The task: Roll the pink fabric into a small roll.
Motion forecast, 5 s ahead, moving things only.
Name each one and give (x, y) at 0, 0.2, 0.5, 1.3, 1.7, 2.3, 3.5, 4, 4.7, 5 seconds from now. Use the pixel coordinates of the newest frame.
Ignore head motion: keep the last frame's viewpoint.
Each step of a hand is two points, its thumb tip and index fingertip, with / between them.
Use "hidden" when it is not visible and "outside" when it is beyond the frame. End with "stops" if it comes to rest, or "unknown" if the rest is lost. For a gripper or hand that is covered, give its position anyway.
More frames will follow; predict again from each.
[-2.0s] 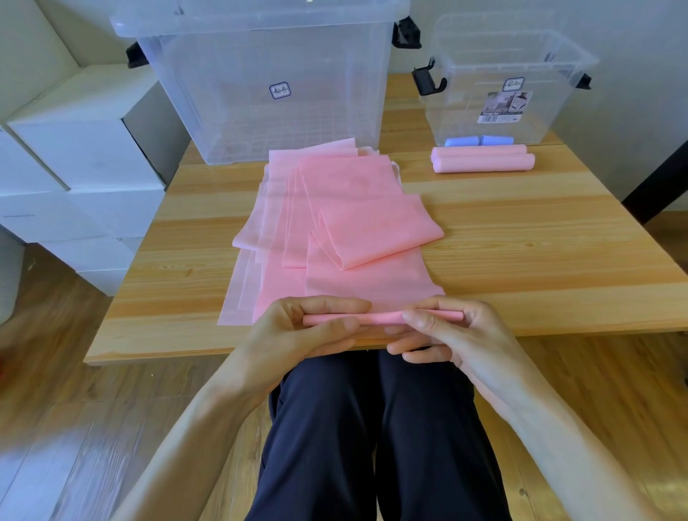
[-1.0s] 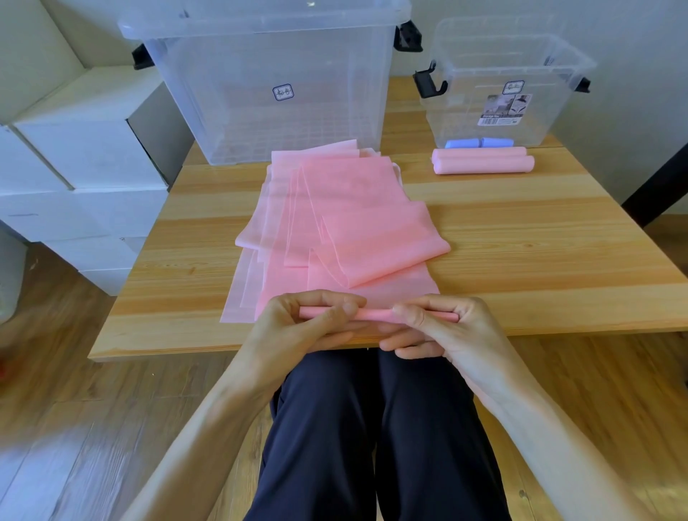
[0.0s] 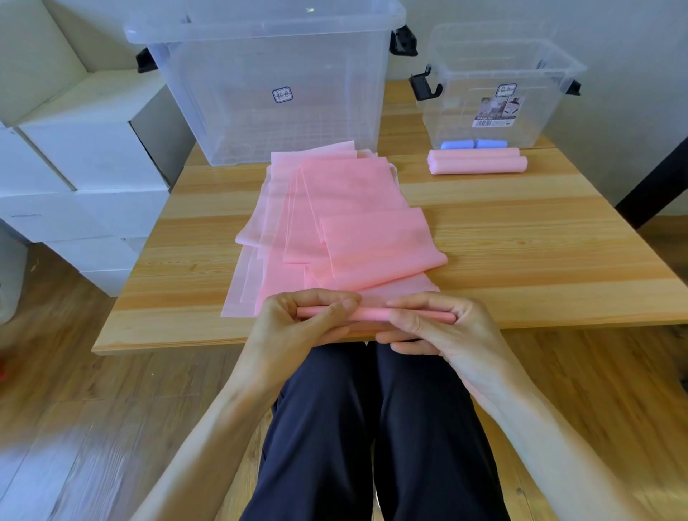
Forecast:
pink fabric strip: (375, 314) (379, 317) (378, 327) (381, 331) (376, 331) (373, 338) (375, 350) (382, 352) stops
left hand: (351, 303)/(359, 301) (354, 313)/(364, 305) (355, 318)/(364, 313) (358, 330)/(366, 317) (354, 331)/(357, 320) (355, 343)/(361, 324) (348, 340)/(358, 334) (348, 338)/(368, 333) (350, 348)/(363, 339) (349, 339)/(366, 334)
right hand: (392, 311)/(382, 307) (396, 307)/(382, 312) (398, 315)/(382, 316) (398, 326)/(385, 321) (399, 331)/(385, 319) (396, 337)/(386, 324) (401, 346)/(385, 333) (407, 338)/(391, 349) (410, 340)/(390, 345) (410, 343)/(395, 349)

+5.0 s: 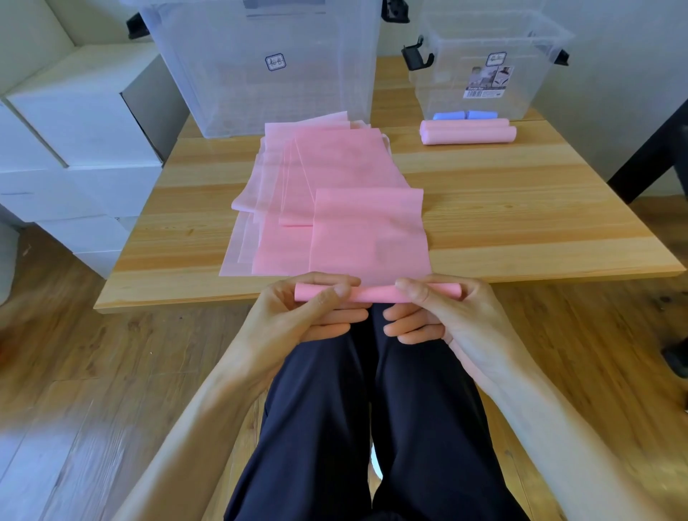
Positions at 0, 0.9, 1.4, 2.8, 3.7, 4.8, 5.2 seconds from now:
left hand: (343, 283)/(360, 283) (357, 293)/(365, 281) (346, 280)/(371, 277) (345, 289)/(362, 285) (346, 295)/(362, 286) (352, 303)/(359, 285) (350, 297)/(357, 285)
right hand: (400, 283)/(387, 293) (403, 285)/(388, 291) (398, 294)/(391, 297) (400, 296)/(381, 286) (397, 291)/(379, 295) (391, 295)/(378, 297) (392, 286)/(376, 291)

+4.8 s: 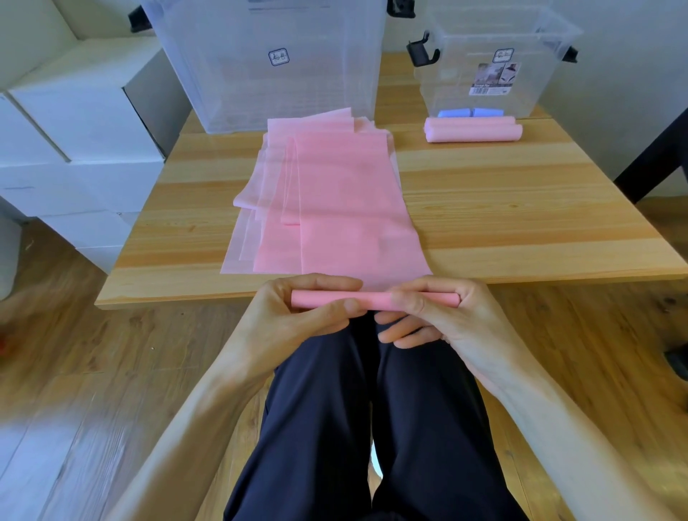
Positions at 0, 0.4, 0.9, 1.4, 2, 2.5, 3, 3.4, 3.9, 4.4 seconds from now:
left hand: (355, 302)/(361, 284) (352, 297)/(360, 284) (346, 287)/(359, 282) (346, 285)/(358, 289) (339, 284)/(356, 282) (346, 290)/(358, 280) (345, 293)/(350, 290) (342, 282)/(358, 293) (347, 296)/(358, 289) (349, 298)/(353, 288)
right hand: (394, 295)/(380, 297) (395, 286)/(379, 290) (395, 284)/(379, 290) (390, 294)/(378, 288) (391, 285)/(377, 284) (394, 280)/(380, 293) (386, 294)/(374, 283) (383, 307)/(378, 293) (386, 300)/(376, 297) (384, 294)/(376, 301)

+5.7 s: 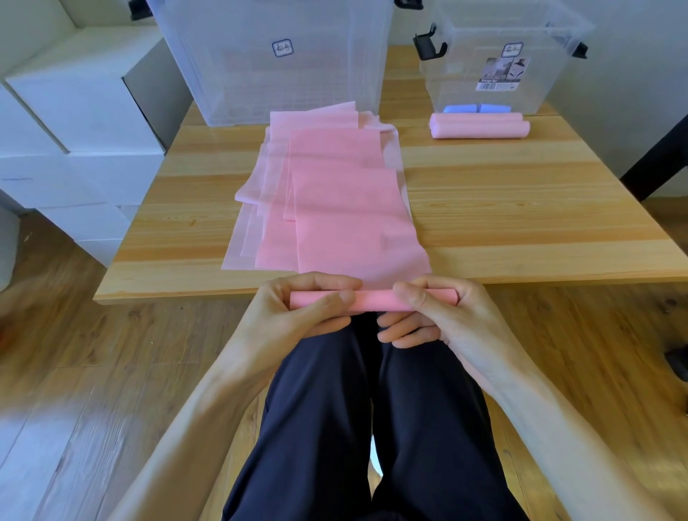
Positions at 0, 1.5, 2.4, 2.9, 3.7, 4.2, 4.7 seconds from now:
pink fabric strip: (374, 300) (369, 297) (370, 298) (363, 297) (364, 304) (360, 301) (358, 301)
left hand: (349, 292)/(361, 282) (343, 286)/(354, 281) (346, 288)/(355, 284) (342, 287)/(352, 278) (341, 292)/(350, 289) (338, 296)/(346, 286) (335, 290)/(345, 285)
right hand: (398, 289)/(383, 299) (391, 285)/(374, 282) (391, 292)/(377, 294) (385, 300)/(373, 278) (382, 294)/(370, 300) (378, 303)/(368, 292) (375, 305)/(363, 288)

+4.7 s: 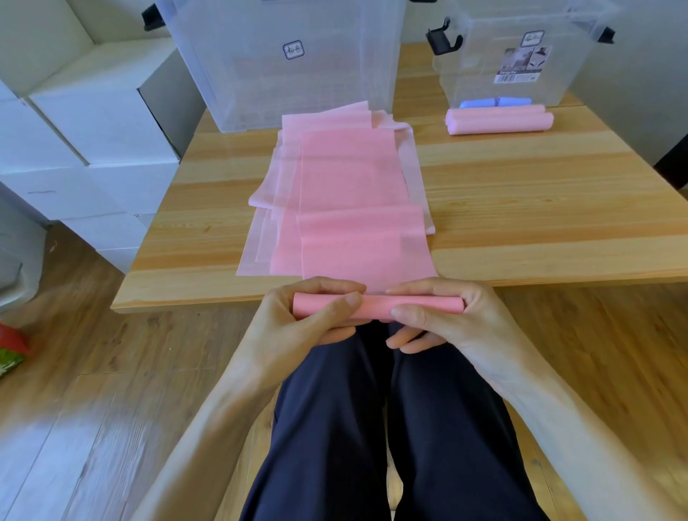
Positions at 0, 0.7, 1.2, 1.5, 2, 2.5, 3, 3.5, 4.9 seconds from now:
pink fabric strip: (378, 306) (381, 301) (376, 304) (377, 303) (380, 298) stops
left hand: (354, 296)/(364, 290) (354, 294)/(366, 284) (346, 286)/(363, 288) (351, 291)/(364, 288) (362, 301)/(366, 286) (352, 287)/(360, 280) (353, 284)/(365, 281) (360, 295)/(370, 284) (349, 281)/(367, 277)
right hand: (397, 310)/(382, 292) (404, 289)/(385, 289) (395, 305)/(383, 285) (399, 301)/(386, 283) (399, 290)/(386, 297) (395, 300)/(384, 275) (400, 292)/(385, 291) (402, 286)/(387, 279) (402, 283)/(388, 285)

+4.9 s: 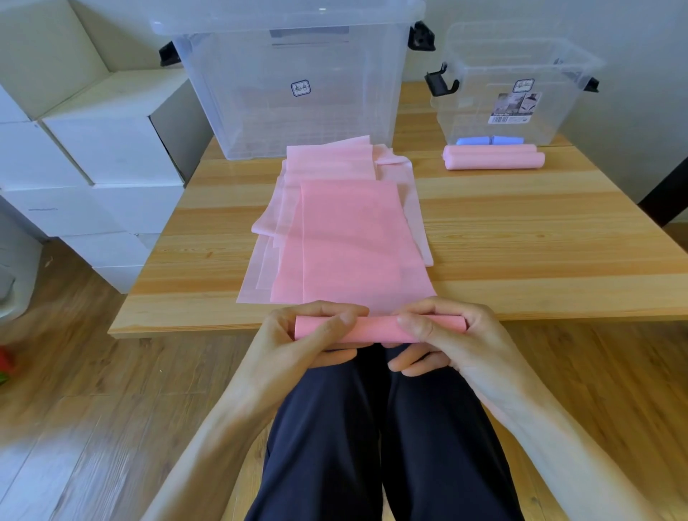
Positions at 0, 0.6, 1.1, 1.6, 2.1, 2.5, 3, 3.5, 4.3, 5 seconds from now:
pink fabric strip: (381, 329) (379, 328) (374, 331) (378, 331) (374, 330) (375, 333) (369, 333) (372, 335) (366, 332) (363, 333)
left hand: (349, 314)/(367, 310) (352, 321)/(363, 312) (347, 315)/(361, 310) (355, 328)/(362, 318) (347, 320)/(361, 315) (349, 326)/(359, 319) (343, 314)/(358, 315) (348, 323)/(358, 316) (344, 319)/(352, 314) (340, 319)/(352, 314)
right hand: (402, 317)/(388, 318) (399, 320)/(386, 325) (392, 333)/(380, 314) (396, 323)/(385, 326) (394, 325)/(381, 316) (397, 317)/(382, 327) (388, 334)/(379, 311) (394, 318)/(378, 318) (389, 331)/(379, 318) (383, 333)/(378, 315)

